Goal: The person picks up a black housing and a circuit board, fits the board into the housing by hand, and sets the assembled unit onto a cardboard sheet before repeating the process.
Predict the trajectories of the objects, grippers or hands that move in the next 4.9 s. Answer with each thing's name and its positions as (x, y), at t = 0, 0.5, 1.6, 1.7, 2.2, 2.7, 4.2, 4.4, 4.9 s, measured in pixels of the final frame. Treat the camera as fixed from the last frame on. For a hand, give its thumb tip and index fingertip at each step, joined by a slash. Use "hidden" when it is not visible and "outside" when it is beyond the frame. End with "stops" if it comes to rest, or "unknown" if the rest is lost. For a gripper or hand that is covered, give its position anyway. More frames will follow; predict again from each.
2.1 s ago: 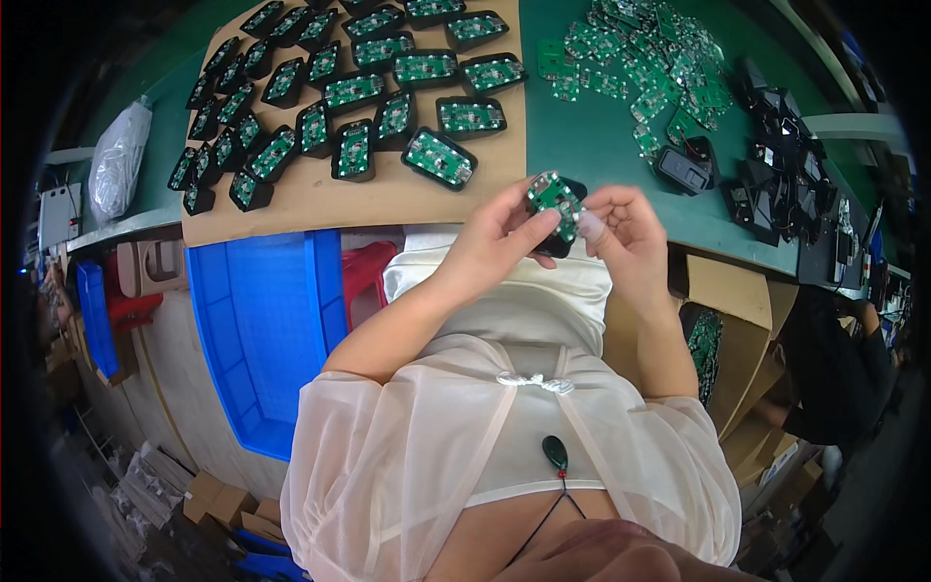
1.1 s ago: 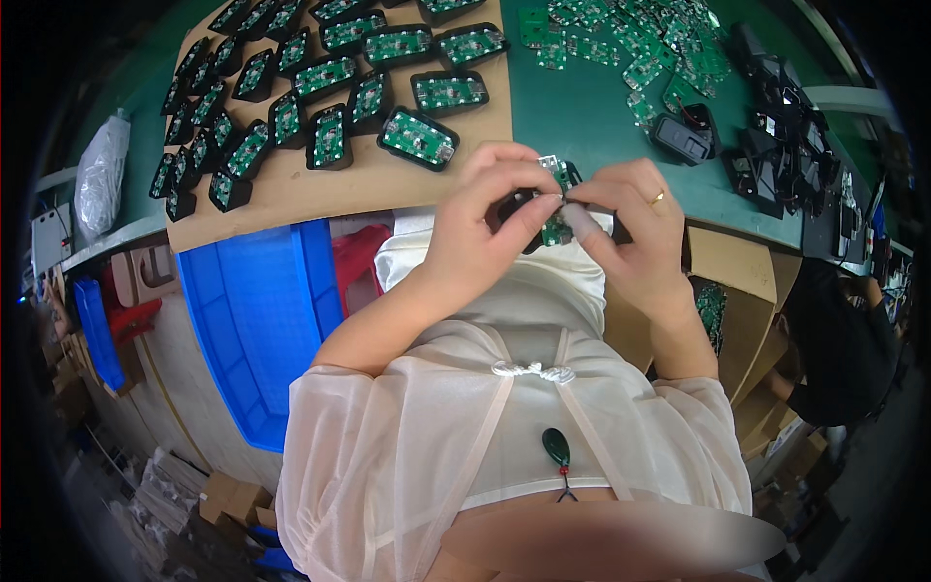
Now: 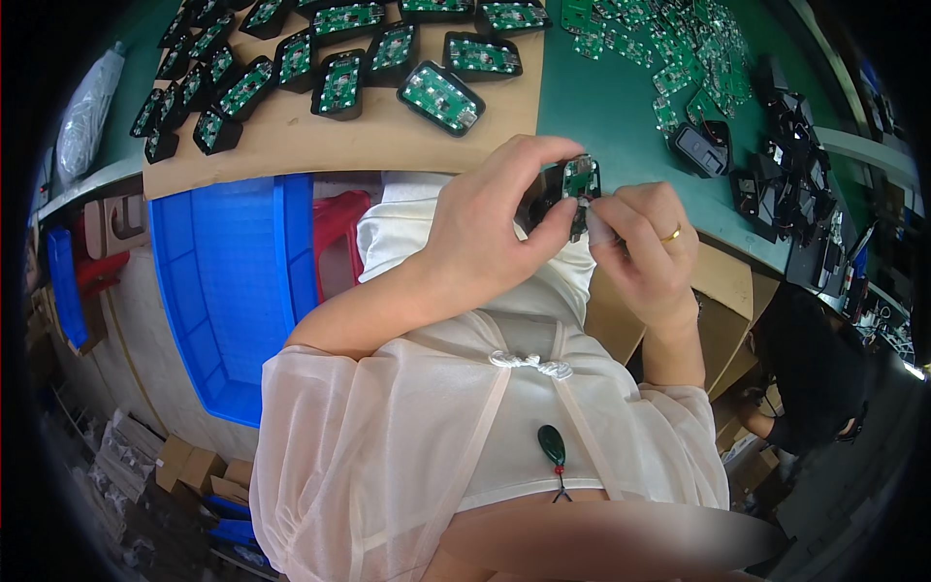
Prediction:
black plastic housing: (559, 195) (550, 200) (539, 199) (550, 195) (545, 209) (548, 198) (541, 196) (542, 188) (450, 179)
green circuit board: (579, 195) (569, 202) (559, 201) (546, 214) (557, 236) (546, 243) (543, 197) (542, 189) (449, 177)
left hand: (562, 204)/(574, 151) (556, 209)/(566, 166) (530, 201)/(538, 154) (529, 197)/(536, 158) (542, 201)/(549, 194) (550, 213)/(550, 186) (541, 200)/(520, 181) (531, 179)/(513, 139) (460, 183)/(450, 143)
right hand: (599, 219)/(606, 204) (583, 233)/(585, 211) (593, 204)/(604, 179) (580, 222)/(599, 195) (584, 248)/(601, 237) (558, 264)/(561, 237) (566, 219)/(557, 191) (563, 208)/(586, 158) (477, 198)/(487, 142)

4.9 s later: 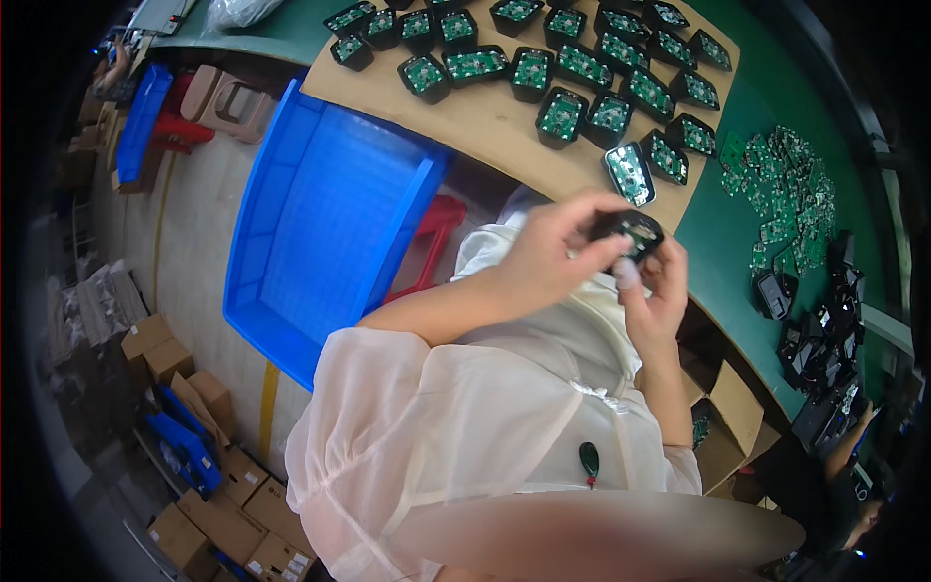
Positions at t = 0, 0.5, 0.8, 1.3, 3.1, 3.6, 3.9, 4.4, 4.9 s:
black plastic housing: (628, 239) (505, 98) stops
green circuit board: (631, 237) (503, 91) stops
black plastic housing: hidden hidden hidden (789, 298) (674, 274) (681, 263) (680, 274) (688, 276) (685, 281)
green circuit board: hidden hidden hidden hidden (752, 210) (726, 252) (703, 260) (684, 278) (683, 285)
left hand: (624, 244)/(626, 211) (470, 83)/(450, 87) (443, 63)/(432, 75) (601, 161)/(599, 146) (641, 266)/(663, 244) (657, 251)/(670, 235) (663, 261)/(675, 242) (685, 280)/(688, 252) (675, 290)/(693, 261)
right hand: (619, 260)/(644, 223) (652, 261)/(647, 246) (783, 283)/(786, 275) (793, 293)/(795, 291) (751, 211)/(762, 197) (738, 265)/(751, 243) (718, 279)/(732, 251) (687, 291)/(705, 273) (702, 291)/(709, 281)

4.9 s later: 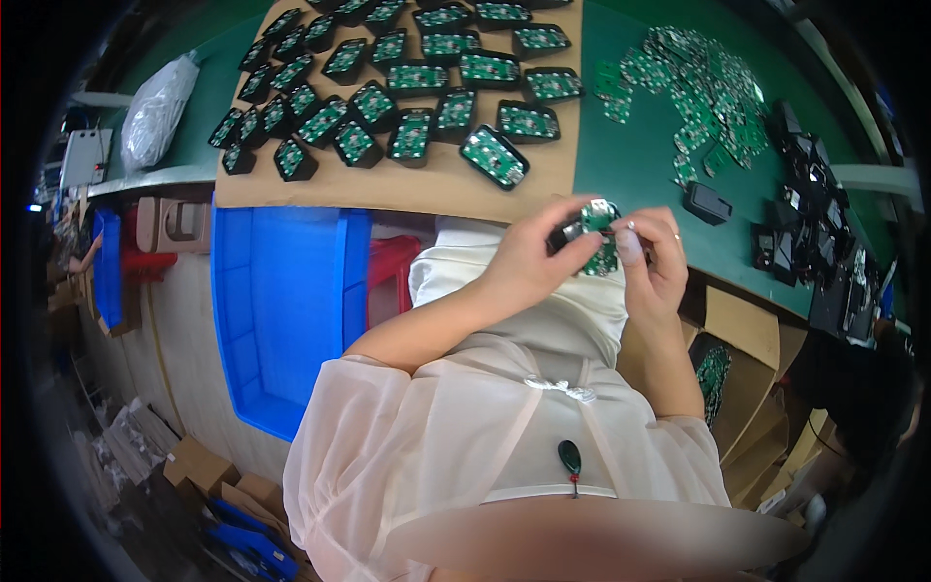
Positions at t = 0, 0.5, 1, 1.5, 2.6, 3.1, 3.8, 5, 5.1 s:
black plastic housing: (579, 236) (575, 229) (573, 243) (579, 244) (587, 249) (574, 226) (593, 223) (585, 241) (583, 245)
green circuit board: (598, 237) (595, 229) (597, 251) (598, 246) (603, 249) (588, 230) (589, 260) (591, 241) (588, 242)
left hand: (594, 245)/(602, 207) (592, 234)/(600, 223) (592, 244)/(594, 231) (588, 243)/(592, 209) (595, 251)/(599, 217) (569, 223)/(566, 190) (593, 234)/(591, 217) (584, 256)/(582, 210) (577, 260)/(577, 215)
right hand: (618, 234)/(620, 221) (616, 249)/(620, 237) (608, 248)/(618, 238) (616, 258)/(623, 250) (611, 250)/(608, 225) (593, 242)/(609, 201) (600, 270)/(592, 249) (607, 256)/(606, 241) (606, 258)/(602, 243)

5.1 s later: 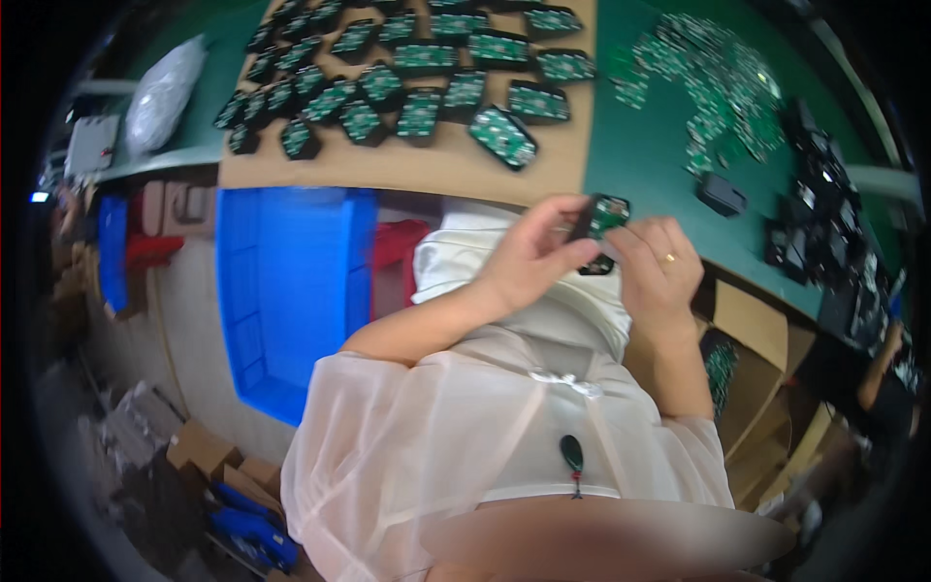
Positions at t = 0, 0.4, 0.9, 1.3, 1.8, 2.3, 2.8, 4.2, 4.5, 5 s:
black plastic housing: (599, 233) (612, 220) (595, 219) (411, 119) (280, 137) stops
green circuit board: (605, 230) (614, 218) (603, 214) (408, 115) (275, 132) stops
black plastic housing: (720, 195) (720, 195) (720, 195) (720, 195) (720, 195) (727, 201) (625, 226) (593, 219) (591, 206) (598, 207)
green circuit board: (697, 162) (697, 162) (697, 162) (697, 162) (697, 162) (697, 162) (697, 162) (690, 176) (686, 186) (638, 205)
left hand: (593, 248)/(595, 202) (604, 228)/(606, 190) (590, 226)/(593, 187) (408, 122)/(395, 97) (249, 138)/(249, 137) (235, 143)/(235, 156) (634, 249)/(644, 201) (591, 213)/(592, 200) (584, 196)/(588, 184) (599, 202)/(602, 188)
right hand: (622, 248)/(619, 231) (613, 239)/(629, 194) (593, 229)/(606, 194) (616, 218)/(620, 186) (596, 226)/(589, 210) (730, 214)/(748, 177) (662, 239)/(645, 208) (709, 185)/(716, 178) (701, 202)/(706, 189) (661, 235)/(660, 220)

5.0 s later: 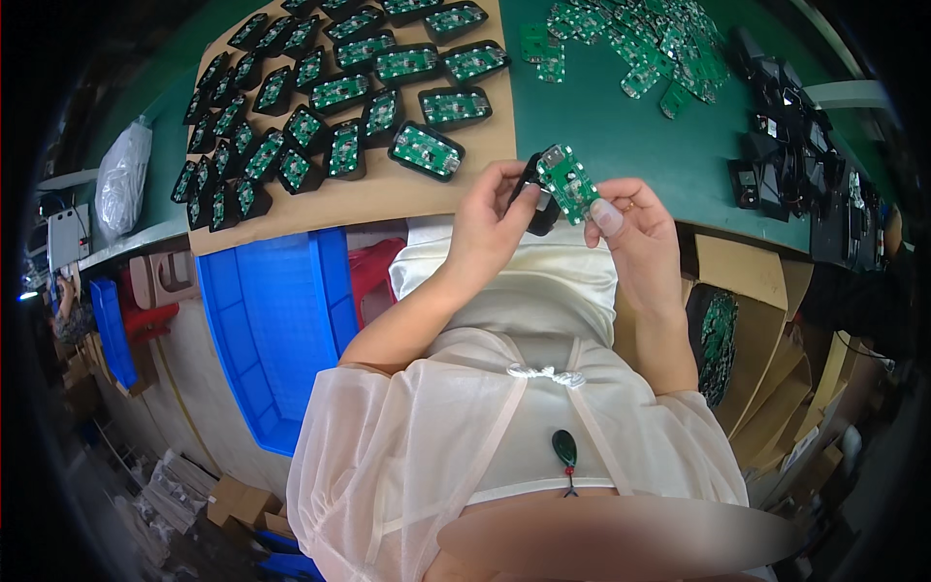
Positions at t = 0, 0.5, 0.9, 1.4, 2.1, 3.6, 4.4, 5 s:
black plastic housing: (535, 194) (540, 204) (543, 203) (543, 201) (547, 222) (538, 220) (557, 212) (542, 219)
green circuit board: (567, 183) (566, 183) (557, 195) (558, 202) (572, 229) (562, 216) (570, 210) (562, 233)
left hand: (535, 188)/(536, 172) (541, 198)/(537, 177) (548, 201)/(537, 167) (544, 205)/(562, 185) (564, 219)/(564, 209) (553, 223)/(548, 184) (558, 218)/(560, 178) (531, 226)/(537, 184)
right hand: (602, 207)/(598, 191) (597, 201)/(596, 187) (588, 208)/(591, 190) (592, 208)/(595, 196) (584, 227)/(587, 211) (596, 243)/(587, 222) (576, 213)/(580, 183) (587, 231)/(598, 209)

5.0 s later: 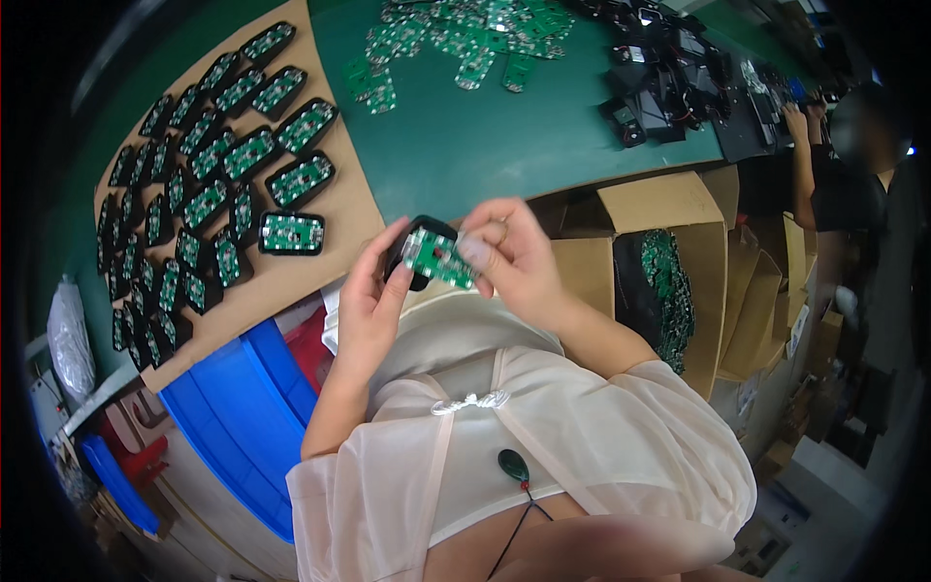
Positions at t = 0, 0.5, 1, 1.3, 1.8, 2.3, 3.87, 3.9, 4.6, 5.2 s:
black plastic housing: (202, 292) (202, 292) (202, 292) (202, 292) (202, 292) (202, 292) (202, 292) (202, 292) (181, 233) hidden
green circuit board: (195, 291) (195, 291) (195, 291) (195, 291) (195, 291) (195, 291) (195, 291) (195, 291) (176, 229) hidden
black plastic housing: (159, 343) (159, 343) (159, 343) (159, 343) (159, 343) (159, 343) (159, 343) (159, 343) (144, 298) hidden
green circuit board: (153, 345) (153, 345) (153, 345) (153, 345) (153, 345) (153, 345) (153, 345) (153, 345) (139, 298) hidden
black plastic housing: (417, 252) (418, 262) (452, 239) (452, 238) (445, 239) (394, 250) (337, 173) (337, 173) (293, 116) hidden
green circuit board: (441, 258) (430, 299) (468, 245) (454, 236) (446, 235) (395, 247) (337, 165) (337, 165) (291, 108) hidden
brown cardboard sheet: (215, 196) (215, 196) (215, 196) (215, 196) (215, 196) (215, 196) (176, 238) (177, 234) (178, 188) (251, 224)
left hand: (410, 263)/(403, 218) (435, 255)/(430, 235) (439, 246)/(437, 205) (446, 251)/(435, 200) (437, 251)/(424, 200) (382, 268)/(364, 230) (201, 303)/(222, 290) (201, 299)/(221, 285) (170, 255)/(176, 235) (325, 289)/(300, 275)
right hand: (462, 246)/(467, 218) (473, 303)/(451, 285) (494, 255)/(477, 240) (482, 248)/(463, 232) (466, 255)/(450, 235) (401, 267)/(390, 219) (374, 200)/(354, 190) (371, 195)/(352, 185) (367, 233)/(346, 225) (572, 284)/(574, 272)

